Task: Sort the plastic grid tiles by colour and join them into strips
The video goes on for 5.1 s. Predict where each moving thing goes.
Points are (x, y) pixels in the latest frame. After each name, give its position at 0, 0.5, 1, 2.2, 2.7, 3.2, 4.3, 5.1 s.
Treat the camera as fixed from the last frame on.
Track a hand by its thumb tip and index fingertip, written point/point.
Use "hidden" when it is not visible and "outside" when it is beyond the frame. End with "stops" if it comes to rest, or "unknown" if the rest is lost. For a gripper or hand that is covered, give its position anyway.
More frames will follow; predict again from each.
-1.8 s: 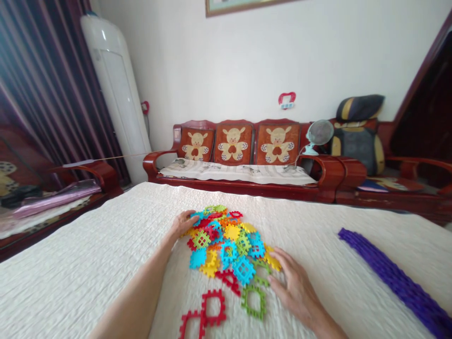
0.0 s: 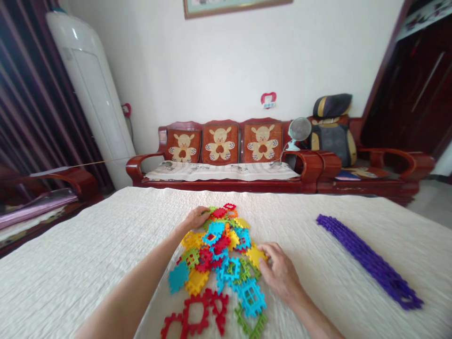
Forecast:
pile of colourful plastic grid tiles: (218, 254) (218, 255) (218, 256) (226, 259) (222, 260) hidden (219, 265) (223, 267)
left hand: (208, 215)/(210, 211) (205, 216)/(208, 215) (215, 209)/(216, 211) (232, 211)/(235, 209) (228, 218)/(235, 209) unknown
right hand: (264, 258)/(257, 250) (263, 259)/(257, 250) (263, 259)/(257, 250) (262, 258)/(258, 245) (264, 256)/(261, 241) (265, 256)/(262, 242) (261, 252)/(260, 243) (251, 266)/(250, 243)

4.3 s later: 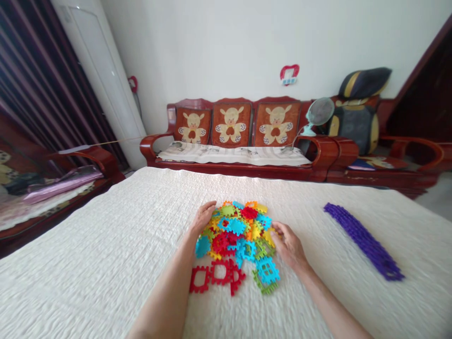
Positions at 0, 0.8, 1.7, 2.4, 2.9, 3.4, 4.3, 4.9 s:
left hand: (213, 207)/(216, 203) (243, 243)/(247, 217) (245, 238)/(248, 219) (243, 236)/(251, 226) (234, 220)/(237, 221) (239, 231)/(242, 230) (221, 211)/(228, 211) (221, 210)/(225, 209)
right hand: (273, 232)/(272, 224) (264, 241)/(263, 224) (270, 236)/(266, 223) (270, 236)/(265, 223) (271, 235)/(267, 223) (271, 235)/(267, 223) (243, 271)/(241, 266) (274, 224)/(270, 222)

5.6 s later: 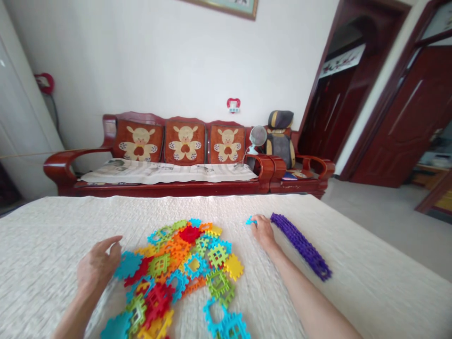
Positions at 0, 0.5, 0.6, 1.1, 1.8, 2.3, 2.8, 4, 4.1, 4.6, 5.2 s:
pile of colourful plastic grid tiles: (182, 268) (182, 268) (182, 268) (184, 273) (184, 274) (183, 274) (178, 285) (176, 282) (175, 282) (178, 272) (178, 272)
blue triangular tile: hidden hidden hidden hidden hidden hidden hidden (193, 273) (192, 274) (235, 230) (242, 218)
left hand: (119, 244)/(121, 239) (128, 245)/(129, 241) (131, 243)/(132, 240) (160, 243)/(165, 238) (171, 256)/(176, 247) (169, 256)/(175, 248) (160, 248)/(165, 244) (147, 240)/(149, 239) stops
right hand: (254, 224)/(250, 221) (253, 216)/(250, 215) (254, 216)/(251, 215) (215, 229)/(209, 224) (217, 237)/(208, 232) (223, 237)/(215, 239) (197, 275)/(186, 268) (204, 271)/(203, 263) (204, 268)/(203, 264) (239, 225)/(236, 225) (249, 222)/(240, 214)

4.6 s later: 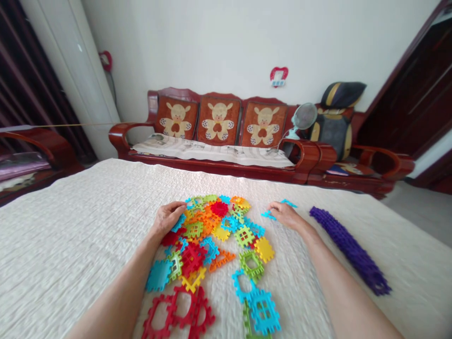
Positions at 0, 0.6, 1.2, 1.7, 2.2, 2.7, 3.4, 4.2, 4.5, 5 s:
blue triangular tile: (269, 215) (277, 204) (287, 202) stops
left hand: (185, 207)/(186, 206) (186, 208)/(185, 207) (186, 208)/(186, 207) (186, 208)/(187, 207) (176, 199)/(181, 200) (180, 201)/(184, 202) (182, 204)/(185, 203) stops
right hand: (272, 211)/(268, 210) (283, 210)/(274, 200) (291, 207)/(285, 197) (291, 206)/(286, 197) (231, 219)/(227, 203) (226, 232)/(219, 219) (219, 261)/(207, 250) (212, 264)/(205, 233) (212, 271)/(207, 247) (246, 231)/(240, 218)

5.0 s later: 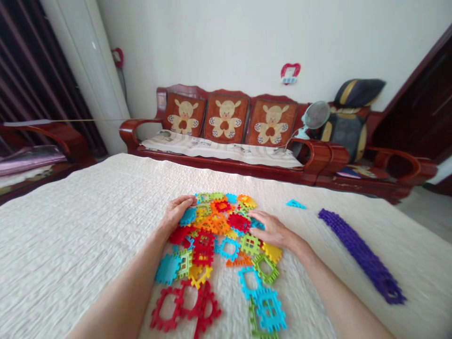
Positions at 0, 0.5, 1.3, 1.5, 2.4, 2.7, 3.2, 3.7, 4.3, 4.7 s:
left hand: (193, 199)/(194, 199) (194, 200)/(195, 200) (194, 200)/(196, 200) (194, 200)/(195, 199) (210, 224)/(213, 214) (200, 214)/(204, 211) (187, 196)/(189, 194) (191, 201)/(190, 197) (207, 192)/(207, 187) (203, 237)/(205, 214)
right hand: (253, 230)/(247, 217) (252, 221)/(250, 214) (264, 216)/(263, 213) (267, 212)/(265, 211) (239, 238)/(233, 222) (248, 224)/(243, 213) (251, 217)/(247, 211) (266, 212)/(262, 208) (270, 210)/(266, 212) (270, 210)/(267, 212)

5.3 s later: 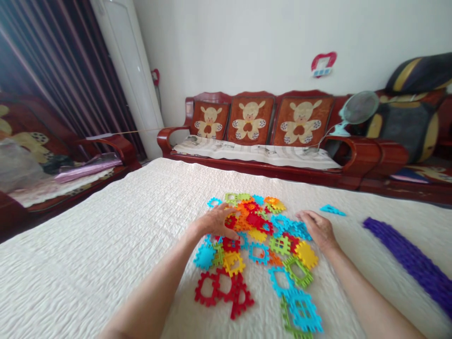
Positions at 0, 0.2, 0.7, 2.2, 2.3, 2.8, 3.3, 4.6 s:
left hand: (232, 234)/(236, 212) (234, 235)/(238, 214) (230, 225)/(239, 211) (209, 195)/(211, 193) (209, 200)/(211, 197) (220, 208)/(224, 202) (233, 210)/(237, 210) (232, 216)/(238, 209)
right hand: (302, 214)/(298, 216) (301, 214)/(297, 215) (309, 230)/(304, 223) (294, 230)/(290, 221) (293, 231)/(289, 221) (291, 232)/(288, 222) (290, 234)/(287, 224) (313, 233)/(307, 224)

